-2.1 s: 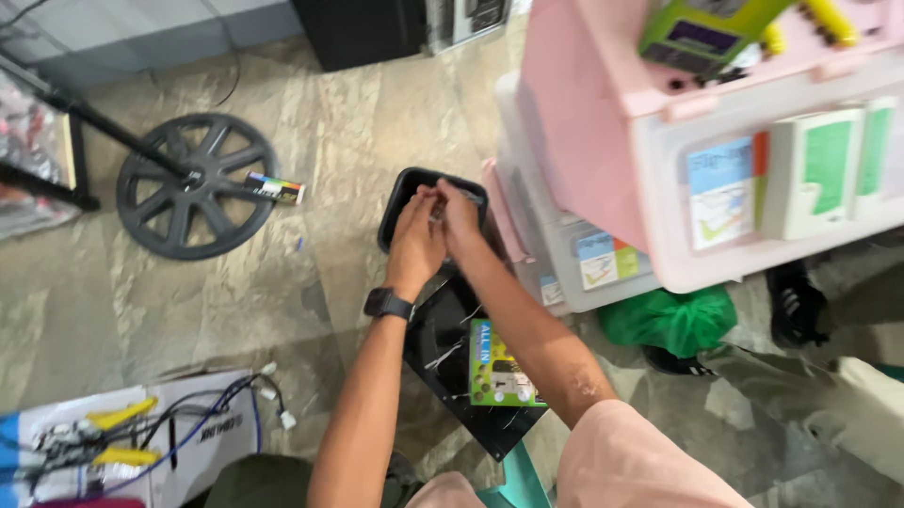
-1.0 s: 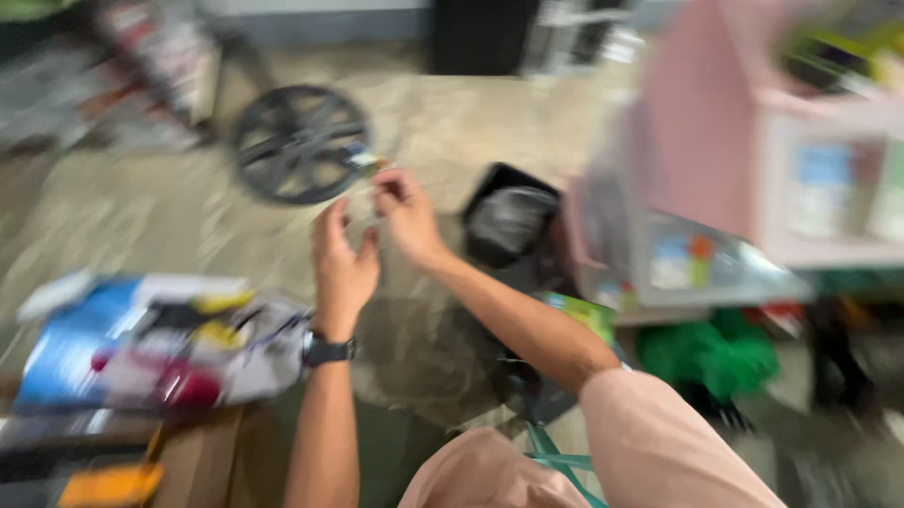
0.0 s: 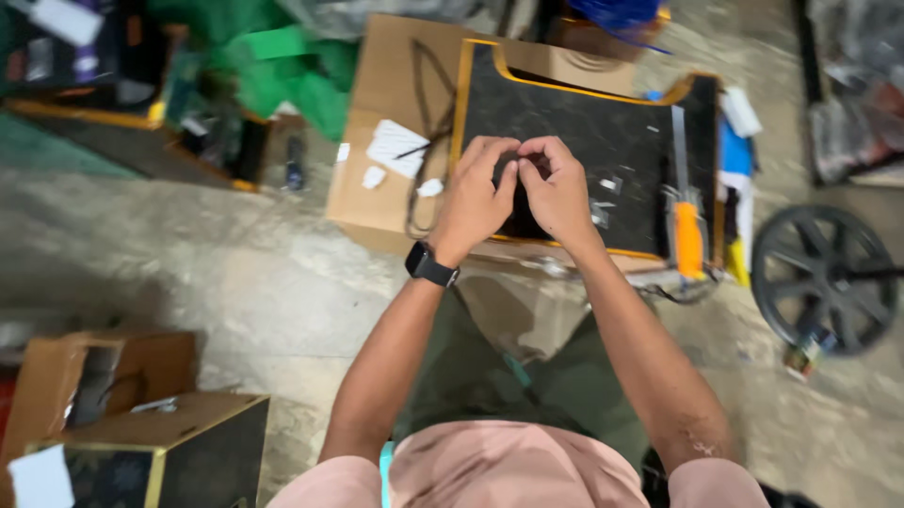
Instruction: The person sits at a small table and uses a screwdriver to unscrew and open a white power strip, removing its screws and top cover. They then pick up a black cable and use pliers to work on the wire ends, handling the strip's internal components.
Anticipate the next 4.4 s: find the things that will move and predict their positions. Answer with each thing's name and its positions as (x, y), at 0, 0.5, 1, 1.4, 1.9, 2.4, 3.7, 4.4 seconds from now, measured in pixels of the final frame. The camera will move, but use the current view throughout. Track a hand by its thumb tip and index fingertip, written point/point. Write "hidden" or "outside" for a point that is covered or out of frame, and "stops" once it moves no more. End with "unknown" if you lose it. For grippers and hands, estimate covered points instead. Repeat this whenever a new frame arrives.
white power strip base: (401, 144) (401, 144) (390, 131) (383, 125) (417, 112) (539, 189) (552, 174) (557, 180)
white power strip top cover: (401, 140) (401, 140) (391, 130) (384, 124) (418, 108) (538, 184) (552, 168) (556, 176)
orange-handled screwdriver: (685, 212) (685, 212) (685, 212) (685, 212) (685, 212) (685, 212) (674, 212) (757, 112)
left hand: (512, 165)/(516, 142) (383, 148)/(385, 137) (402, 163)/(367, 122) (378, 149)/(358, 101) (432, 116)/(398, 65) (540, 173)/(547, 155) (573, 194)/(566, 166) (583, 202)/(573, 173)
right hand: (521, 159)/(522, 154) (436, 122)/(435, 115) (425, 108)/(427, 104) (427, 113)/(428, 108) (458, 127)/(462, 84) (542, 212)/(555, 172) (664, 273)/(672, 226) (825, 114)/(885, 79)

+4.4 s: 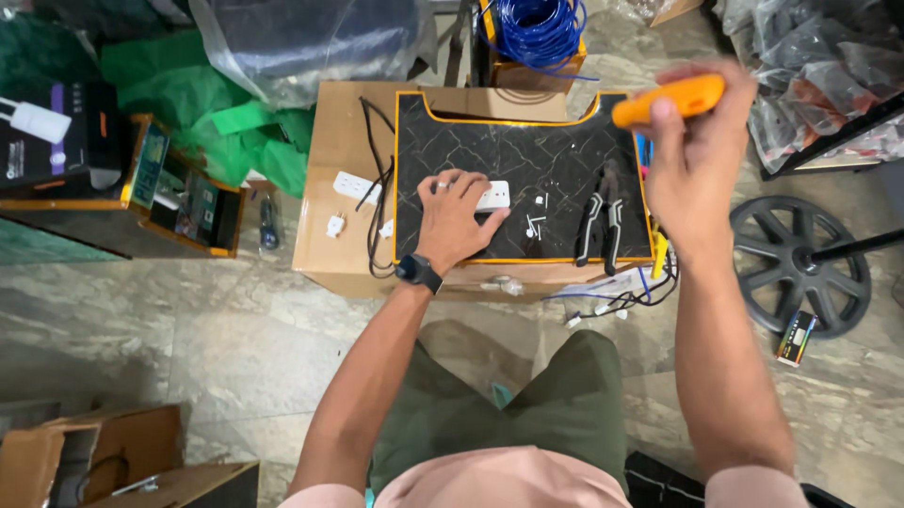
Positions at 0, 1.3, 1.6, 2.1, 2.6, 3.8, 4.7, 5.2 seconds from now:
orange-handled screwdriver: (631, 113) (532, 138) (523, 131) (529, 132) (528, 141) (529, 131) (543, 138) (539, 131)
right hand: (654, 103)/(688, 67) (502, 108)/(547, 66) (502, 108)/(524, 68) (515, 113)/(534, 73) (495, 98)/(553, 98) (523, 111)/(525, 94) (530, 101)/(565, 81) (520, 98)/(572, 85)

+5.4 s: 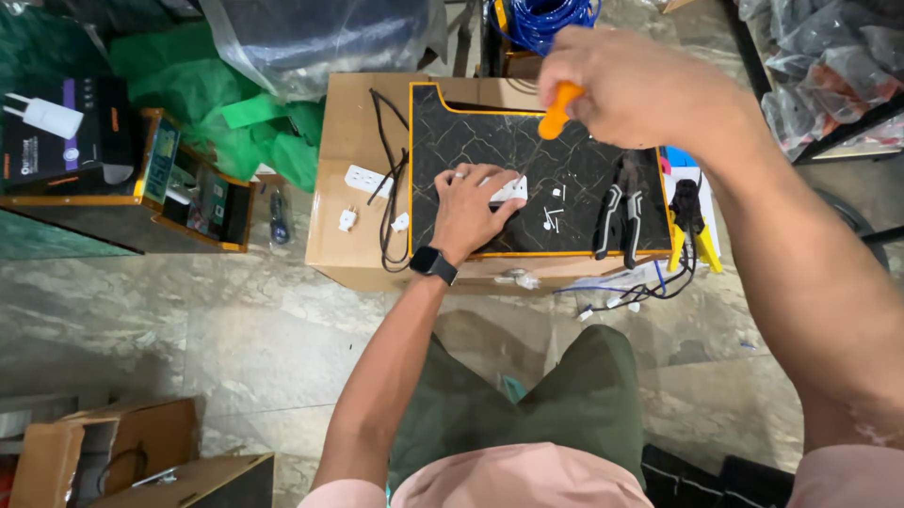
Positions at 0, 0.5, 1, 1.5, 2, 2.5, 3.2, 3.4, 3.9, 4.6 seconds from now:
orange-handled screwdriver: (552, 123) (545, 123) (554, 119) (543, 124) (535, 119) (578, 128) (673, 156) (644, 127) (496, 126) (493, 129)
left hand: (521, 203)/(515, 177) (520, 205)/(515, 182) (516, 199)/(517, 186) (515, 193)/(516, 185) (519, 207)/(515, 188) (518, 206)/(519, 193) (544, 196)/(571, 177) (469, 182)/(492, 157) (460, 205)/(469, 180) (461, 207)/(466, 183)
right hand: (562, 111)/(546, 100) (541, 128)/(526, 78) (550, 111)/(554, 66) (512, 153)/(521, 142) (513, 165)/(518, 147) (540, 165)/(544, 156) (644, 167)/(677, 126) (616, 137)/(642, 109) (479, 136)/(486, 113) (475, 142)/(473, 132)

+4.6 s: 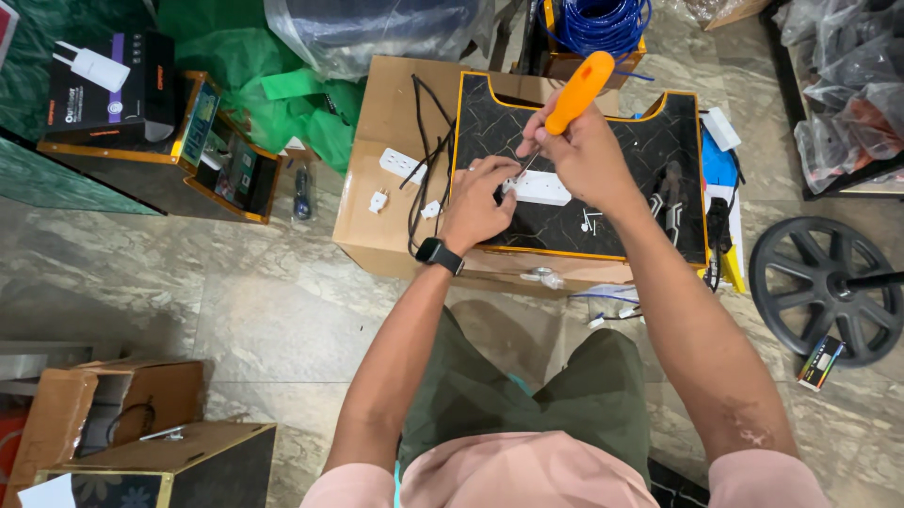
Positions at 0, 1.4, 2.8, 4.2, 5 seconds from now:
white power strip base: (538, 190) (545, 160) (542, 174) stops
white power strip top cover: (538, 186) (546, 155) (543, 168) stops
orange-handled screwdriver: (561, 119) (571, 72) (568, 90) (578, 100) (570, 77)
left hand: (511, 195)/(520, 172) (520, 168)/(530, 146) (514, 179)/(526, 157) stops
right hand: (540, 130)/(540, 119) (544, 81)/(611, 0) (585, 45)/(601, 11) (571, 47)/(591, 28) (545, 85)/(569, 24)

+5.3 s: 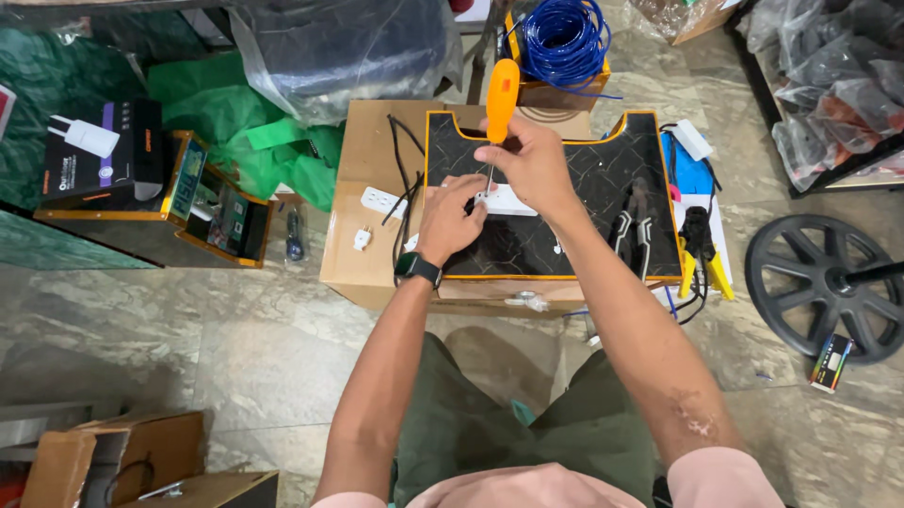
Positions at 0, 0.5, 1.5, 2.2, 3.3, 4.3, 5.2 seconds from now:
white power strip base: (506, 203) (502, 203) (507, 208) (527, 217) (508, 222) stops
orange-handled screwdriver: (497, 127) (498, 129) (596, 98) (614, 192) stops
left hand: (482, 207)/(492, 186) (480, 206)/(489, 186) (482, 200)/(483, 192) (570, 238)/(578, 236) (520, 229)/(517, 208) (519, 230)/(512, 199) (517, 225)/(510, 205)
right hand: (480, 155)/(485, 128) (481, 157)/(487, 129) (569, 132)/(570, 121) (609, 224)/(612, 195) (557, 214)/(555, 209) (525, 200)/(534, 204) (537, 200)/(536, 211)

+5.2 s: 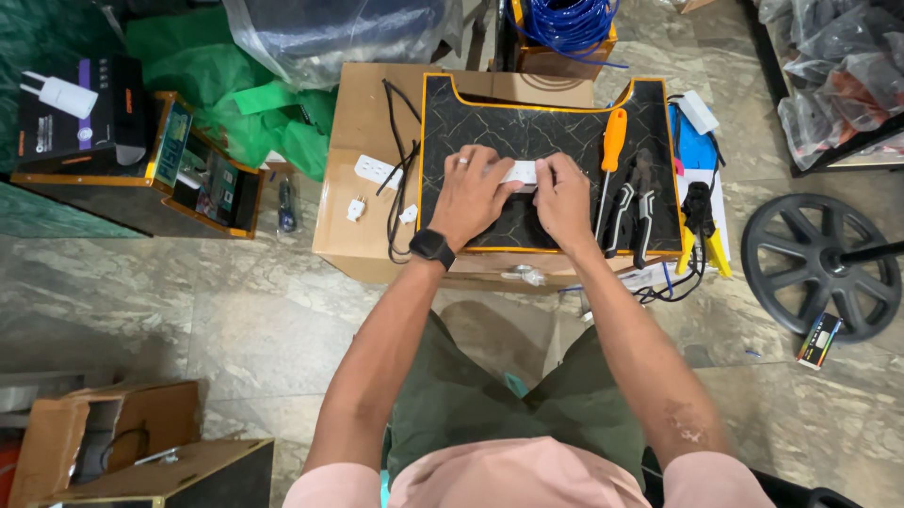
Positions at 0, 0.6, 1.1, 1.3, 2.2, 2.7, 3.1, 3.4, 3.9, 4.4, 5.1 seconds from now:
white power strip base: (507, 179) (521, 175) (519, 181) (519, 181) (519, 181) (519, 181) (521, 181) (517, 185) (523, 177) stops
white power strip top cover: (508, 171) (520, 166) (560, 160) (569, 160) (563, 158) (553, 159) (549, 159) (545, 160) stops
left hand: (518, 187)/(512, 166) (526, 188)/(530, 163) (563, 182)/(574, 157) (565, 181)/(577, 156) (555, 173)/(565, 148) (520, 153)/(519, 135) (527, 194)/(518, 159) (515, 195)/(522, 161) (504, 189)/(519, 163) (497, 181)/(509, 146) (493, 170)/(496, 151)
right hand: (539, 161)/(539, 174) (555, 166)/(551, 163) (596, 166)/(590, 166) (599, 165)/(597, 167) (596, 166)/(592, 163) (586, 165)/(588, 160) (583, 172)/(585, 165) (577, 160)/(576, 156) (556, 154)/(554, 154) (544, 179)/(545, 163) (541, 166)/(544, 155)

